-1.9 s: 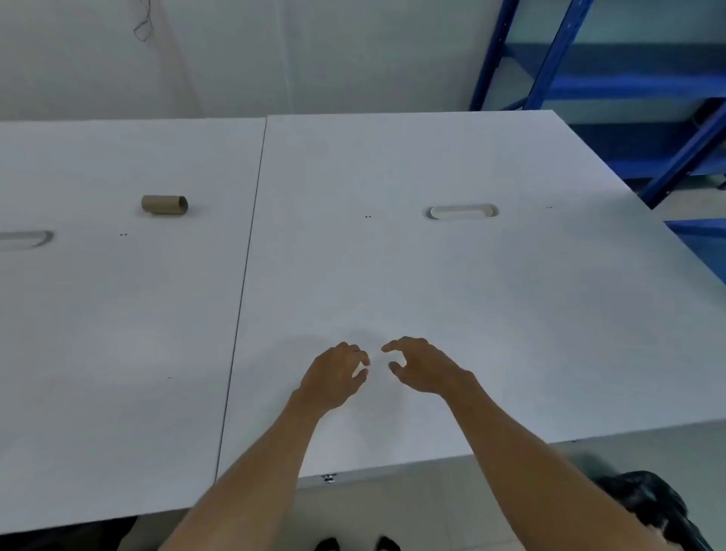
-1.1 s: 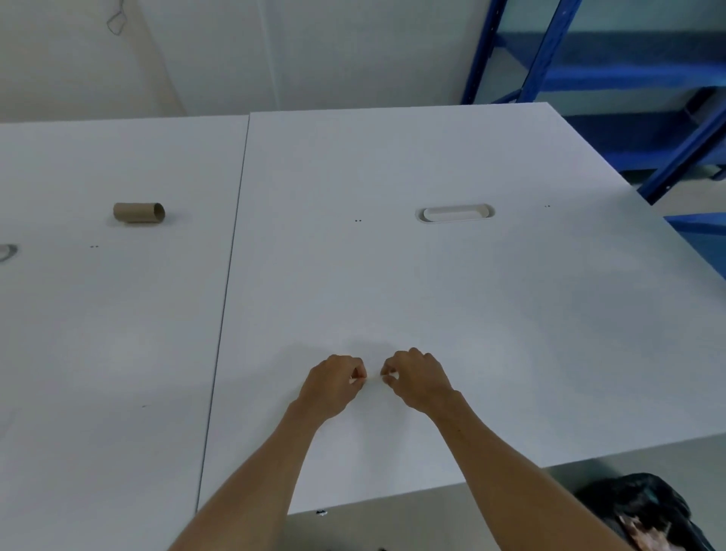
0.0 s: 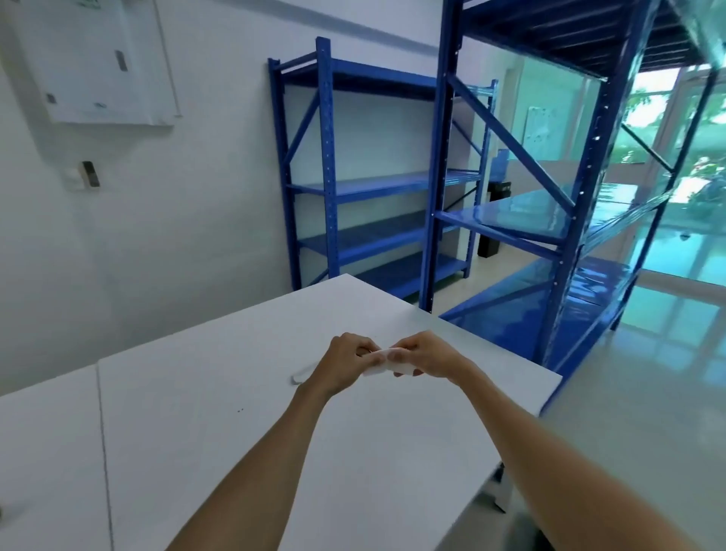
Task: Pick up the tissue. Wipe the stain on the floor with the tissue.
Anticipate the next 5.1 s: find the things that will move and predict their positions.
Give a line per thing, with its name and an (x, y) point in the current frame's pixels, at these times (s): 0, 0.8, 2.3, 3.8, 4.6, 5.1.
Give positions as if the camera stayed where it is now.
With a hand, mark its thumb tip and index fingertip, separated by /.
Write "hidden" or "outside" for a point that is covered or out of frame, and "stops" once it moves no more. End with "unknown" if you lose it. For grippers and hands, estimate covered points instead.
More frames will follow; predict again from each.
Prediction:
white tissue: (388, 362) outside outside outside outside outside
left hand: (389, 356)/(384, 362) outside outside outside stops
right hand: (389, 356)/(388, 361) outside outside outside outside outside

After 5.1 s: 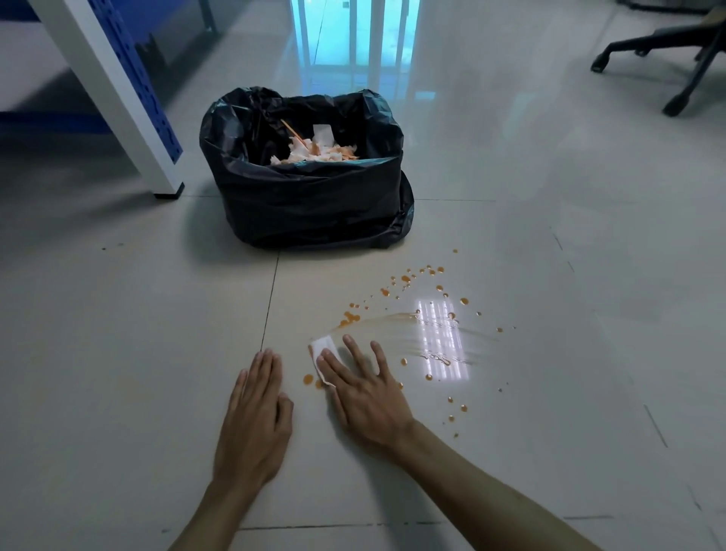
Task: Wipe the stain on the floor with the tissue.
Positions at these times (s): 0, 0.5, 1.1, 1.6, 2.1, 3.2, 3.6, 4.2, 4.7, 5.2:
white tissue: (324, 356) (480, 366) (436, 358) (298, 374) (477, 370) (525, 405) (426, 418) (464, 341) (401, 309) (390, 322)
left hand: (281, 394)/(272, 354) (280, 400)/(271, 358) (279, 398)/(271, 358) (274, 392)/(272, 357) (276, 397)/(270, 360) (285, 429)/(272, 385) (285, 428)/(271, 384) (287, 363)/(280, 328) (291, 342)/(284, 308) (289, 343)/(281, 310)
right hand: (332, 387)/(326, 360) (483, 377)/(480, 362) (423, 377)/(426, 352) (296, 413)/(294, 381) (473, 396)/(469, 381) (523, 437)/(521, 416) (423, 459)/(420, 428) (461, 368)/(462, 356) (397, 315)/(402, 314) (391, 353)/(386, 332)

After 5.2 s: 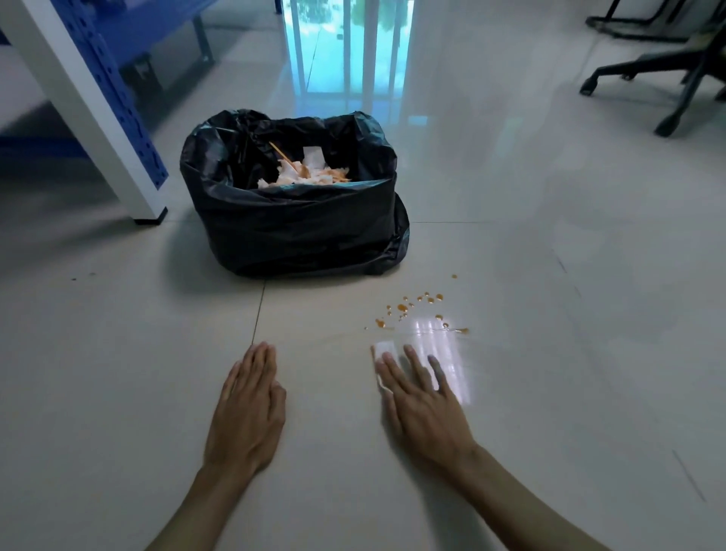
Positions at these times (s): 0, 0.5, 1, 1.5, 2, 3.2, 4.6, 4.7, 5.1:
white tissue: (386, 357) (458, 311) (351, 343) (510, 309) (327, 314) (310, 332) (542, 390) (518, 400) (348, 449)
left hand: (273, 384)/(265, 346) (290, 362)/(272, 326) (284, 360)/(274, 325) (286, 360)/(273, 325) (285, 358)/(272, 325) (285, 360)/(271, 326) (280, 444)/(274, 394) (280, 452)/(276, 401) (282, 454)/(276, 404)
right hand: (387, 393)/(382, 367) (443, 332)/(451, 308) (354, 380)/(349, 352) (498, 327)/(506, 302) (323, 350)/(324, 331) (315, 366)/(308, 339) (541, 429)/(534, 384) (509, 436)/(503, 400) (361, 508)/(346, 466)

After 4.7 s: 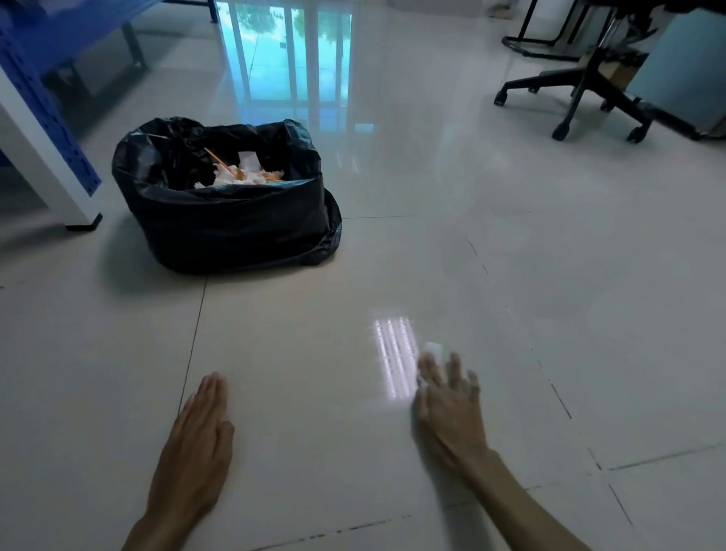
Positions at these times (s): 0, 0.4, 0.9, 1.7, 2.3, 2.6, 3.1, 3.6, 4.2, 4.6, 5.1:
white tissue: (431, 357) (287, 412) (268, 402) (361, 367) (421, 344) (226, 428) (443, 372) (402, 419) (390, 396) (382, 382) (373, 366)
left hand: (223, 420)/(219, 379) (225, 421)/(219, 381) (220, 419)/(220, 378) (213, 410)/(216, 372) (219, 419)/(220, 380) (212, 429)/(216, 391) (225, 435)/(227, 394) (231, 440)/(224, 396) (227, 436)/(227, 397) (226, 431)/(229, 396) (226, 397)/(219, 366)
right hand: (422, 386)/(422, 360) (299, 459)/(287, 428) (284, 402)/(278, 399) (216, 423)/(227, 380) (404, 357)/(428, 341) (227, 460)/(237, 416) (419, 392)/(447, 367) (391, 452)/(401, 411) (371, 493)/(386, 447) (331, 416)/(365, 376) (361, 397)/(379, 362)

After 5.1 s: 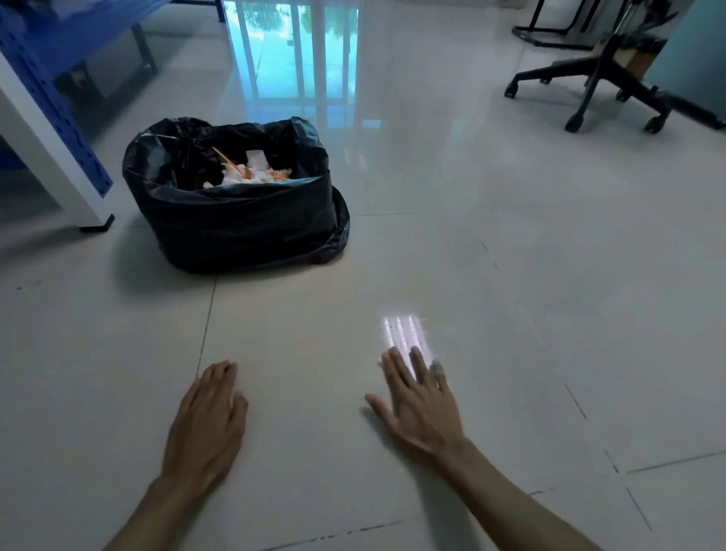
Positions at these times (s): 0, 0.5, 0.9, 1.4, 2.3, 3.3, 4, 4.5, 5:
white tissue: (382, 365) (319, 330) (425, 321) hidden hidden (453, 283) (472, 334) (406, 404) (336, 369)
left hand: (237, 396)/(229, 365) (236, 373)/(229, 341) (241, 363)/(231, 333) (247, 344)/(234, 314) (242, 345)/(235, 316) (242, 345)/(234, 315) (236, 391)/(227, 354) (235, 418)/(225, 379) (240, 417)/(230, 378)
right hand: (371, 397)/(388, 361) (297, 353)/(325, 317) (410, 342)/(424, 316) (272, 353)/(295, 312) (316, 326)/(326, 305) (432, 297)/(456, 280) (451, 354)/(471, 331) (399, 440)/(413, 406) (326, 399)/(342, 380)

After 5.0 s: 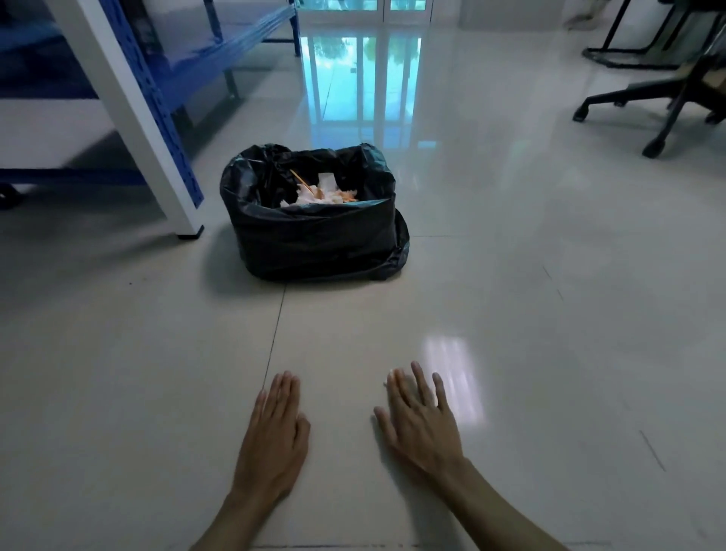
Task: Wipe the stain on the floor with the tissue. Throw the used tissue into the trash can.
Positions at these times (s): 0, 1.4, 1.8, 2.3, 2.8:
white tissue: (389, 382) (376, 268) (325, 150) (333, 205) (333, 205)
left hand: (301, 415)/(293, 378) (320, 228)/(301, 202) (321, 242)/(304, 208) (314, 240)/(305, 207) (319, 250)/(320, 227)
right hand: (380, 409)/(394, 393) (384, 272)/(376, 267) (327, 148)/(326, 134) (359, 191)/(352, 166) (413, 236)/(407, 220)

